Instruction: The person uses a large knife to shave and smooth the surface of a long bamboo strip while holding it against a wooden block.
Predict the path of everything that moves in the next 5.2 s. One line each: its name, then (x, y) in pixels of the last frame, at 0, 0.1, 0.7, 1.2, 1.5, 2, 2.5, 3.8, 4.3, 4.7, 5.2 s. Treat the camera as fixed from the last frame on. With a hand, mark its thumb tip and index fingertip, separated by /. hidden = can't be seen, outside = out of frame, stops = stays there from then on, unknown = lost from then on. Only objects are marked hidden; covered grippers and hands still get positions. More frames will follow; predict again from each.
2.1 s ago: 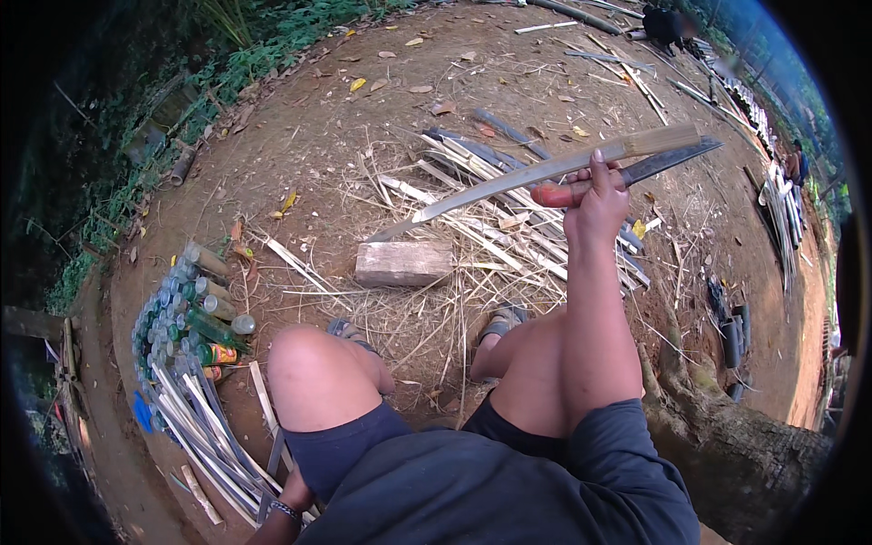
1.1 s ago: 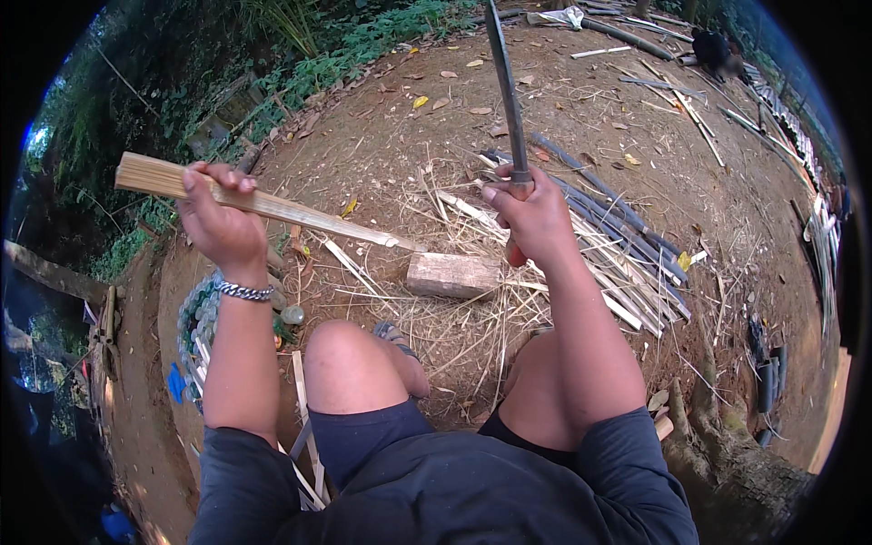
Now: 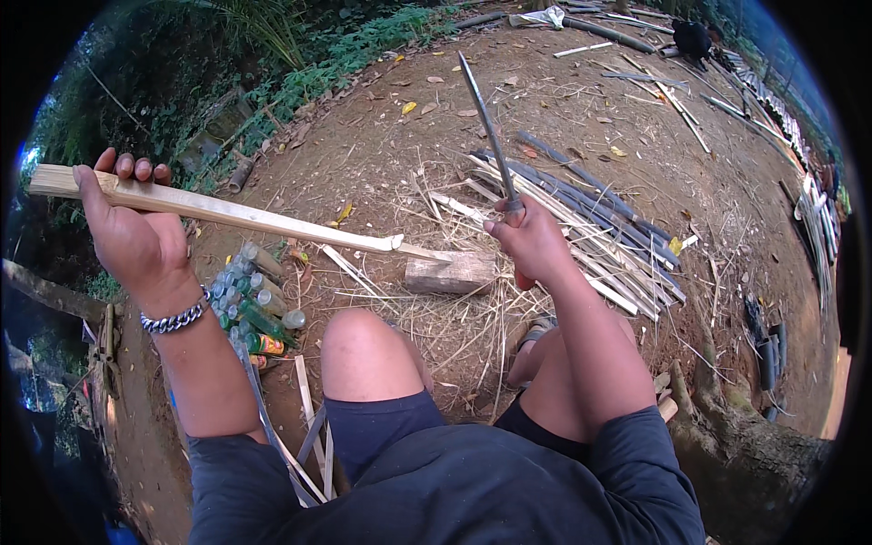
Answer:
large knife with red handle: (500, 161) (475, 185) (309, 311) (405, 298) (412, 294) (294, 330) (410, 284) (384, 267) (373, 259) (363, 265) (317, 283)
long pointed bamboo strip: (259, 221) (250, 226) (259, 329) (273, 333) (276, 332) (260, 331) (276, 301) (317, 213) (303, 230) (291, 247) (274, 271)
left hand: (84, 172)/(113, 148) (59, 185)/(90, 153) (63, 451)/(76, 381) (77, 462)/(87, 400) (79, 467)/(91, 405) (63, 449)/(78, 394) (66, 398)/(85, 359) (131, 199)/(148, 223) unknown
right hand: (490, 227)/(505, 214) (474, 246)/(493, 237) (360, 362)/(368, 343) (422, 340)/(428, 331) (431, 336)/(438, 329) (359, 377)/(360, 364) (425, 328)/(430, 322) (408, 318)/(412, 308) (396, 308)/(406, 300) (389, 324)/(394, 309) (369, 336)/(374, 317)

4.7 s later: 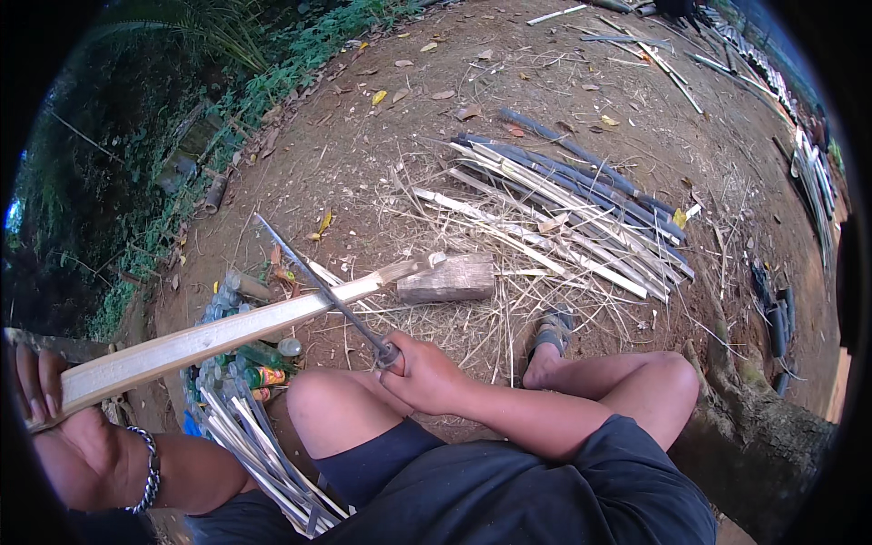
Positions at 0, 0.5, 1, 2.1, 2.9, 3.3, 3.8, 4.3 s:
large knife with red handle: (346, 311) (297, 347) (421, 306) (366, 304) (469, 302) (356, 336) (308, 407) (275, 480)
long pointed bamboo strip: (251, 342) (239, 382) (240, 403) hidden (245, 325) (220, 401) (240, 489) (257, 518)
right hand: (385, 374)/(389, 354) (365, 396)/(367, 372) (444, 348)/(447, 339) (414, 338)/(419, 328) (464, 335)/(469, 337) (398, 389)/(403, 375) (383, 456)/(384, 438) (378, 511)/(370, 490)

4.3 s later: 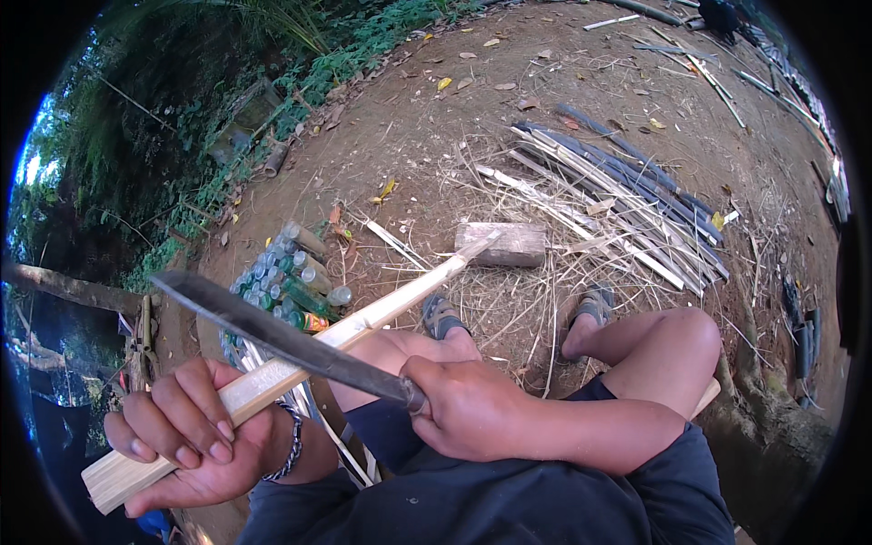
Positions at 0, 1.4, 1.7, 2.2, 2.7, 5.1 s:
large knife with red handle: (327, 360) (412, 297) (347, 311) (459, 273) (461, 259) (468, 251)
long pointed bamboo strip: (316, 352) (350, 277) (353, 284) (348, 277) (349, 255) hidden
left hand: (134, 516)/(148, 444) (86, 421)/(116, 362) (93, 472)/(120, 385) (65, 440)/(101, 361) (57, 398)/(86, 330) unknown
right hand: (427, 409)/(425, 383) (466, 342)/(466, 325) (444, 344)/(442, 326) (491, 325)/(494, 313) (492, 310)/(495, 299) (494, 290)/(498, 287)

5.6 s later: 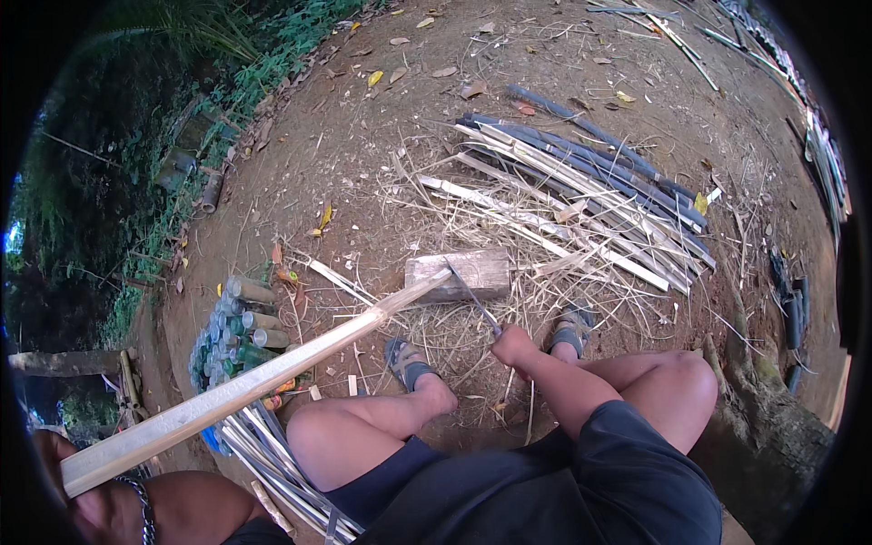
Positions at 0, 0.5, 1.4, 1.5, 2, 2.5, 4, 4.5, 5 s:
large knife with red handle: (484, 309) (479, 314) (337, 376) (318, 381) (308, 384) (424, 314) (480, 299) (367, 324) (352, 358)
long pointed bamboo strip: hidden hidden (241, 472) (234, 469) (233, 466) (241, 438) hidden (246, 409) (255, 444)
right hand: (487, 347)/(491, 340) (476, 346)/(480, 347) (401, 420)/(402, 404) (398, 417)/(399, 400) (385, 421)/(389, 405) (437, 363)/(441, 354) (486, 326)/(487, 322) (414, 374)/(419, 361) (417, 394)/(416, 378)

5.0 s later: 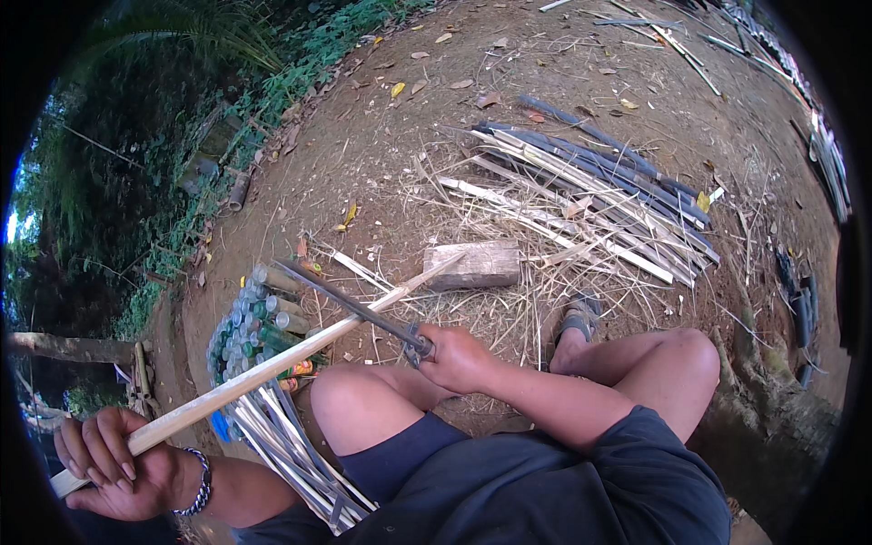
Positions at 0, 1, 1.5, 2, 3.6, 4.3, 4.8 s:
large knife with red handle: (375, 319) (395, 313) (443, 288) (433, 293) (492, 283) (293, 389) (407, 328)
long pointed bamboo strip: (279, 364) (283, 385) (270, 387) (276, 403) hidden (271, 419) (276, 447)
right hand: (433, 355)/(433, 342) (444, 352)/(445, 339) (460, 331)/(465, 325) (452, 342)/(455, 332) (499, 315)/(504, 313) (385, 414)/(385, 399) (437, 384)/(438, 368)

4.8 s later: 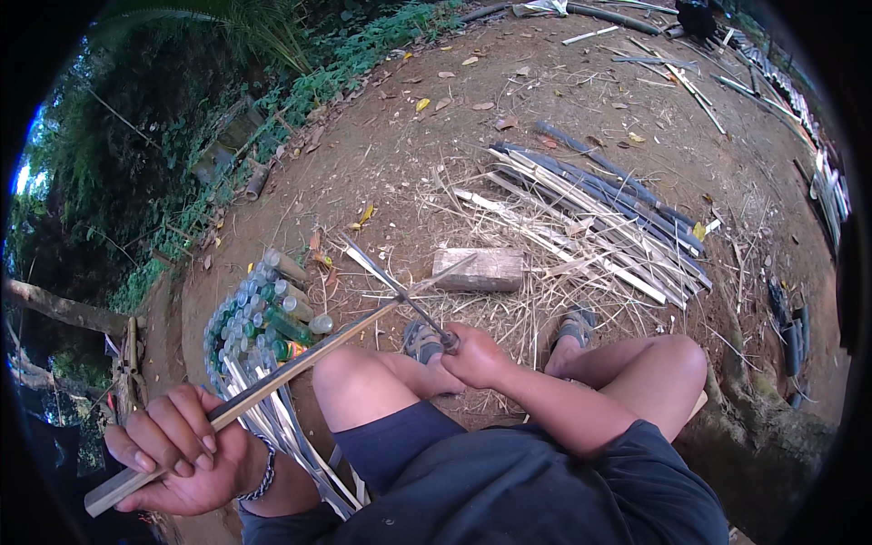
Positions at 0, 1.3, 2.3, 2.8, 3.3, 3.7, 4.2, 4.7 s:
large knife with red handle: (414, 305) (482, 286) (455, 275) (420, 266) (416, 272) (455, 271) (440, 271) (438, 274)
long pointed bamboo strip: (297, 364) (317, 305) (304, 288) (300, 283) (301, 302) (307, 298) (312, 295) (316, 288)
left hand: (126, 521)/(149, 475) (76, 429)/(107, 389) unknown
right hand: (438, 359)/(439, 346) (489, 318)/(493, 315) (474, 305)/(474, 301) (439, 305)/(442, 302) (443, 310)/(444, 303) (474, 305)/(475, 298) (464, 308)/(464, 301) (465, 310)/(467, 303)

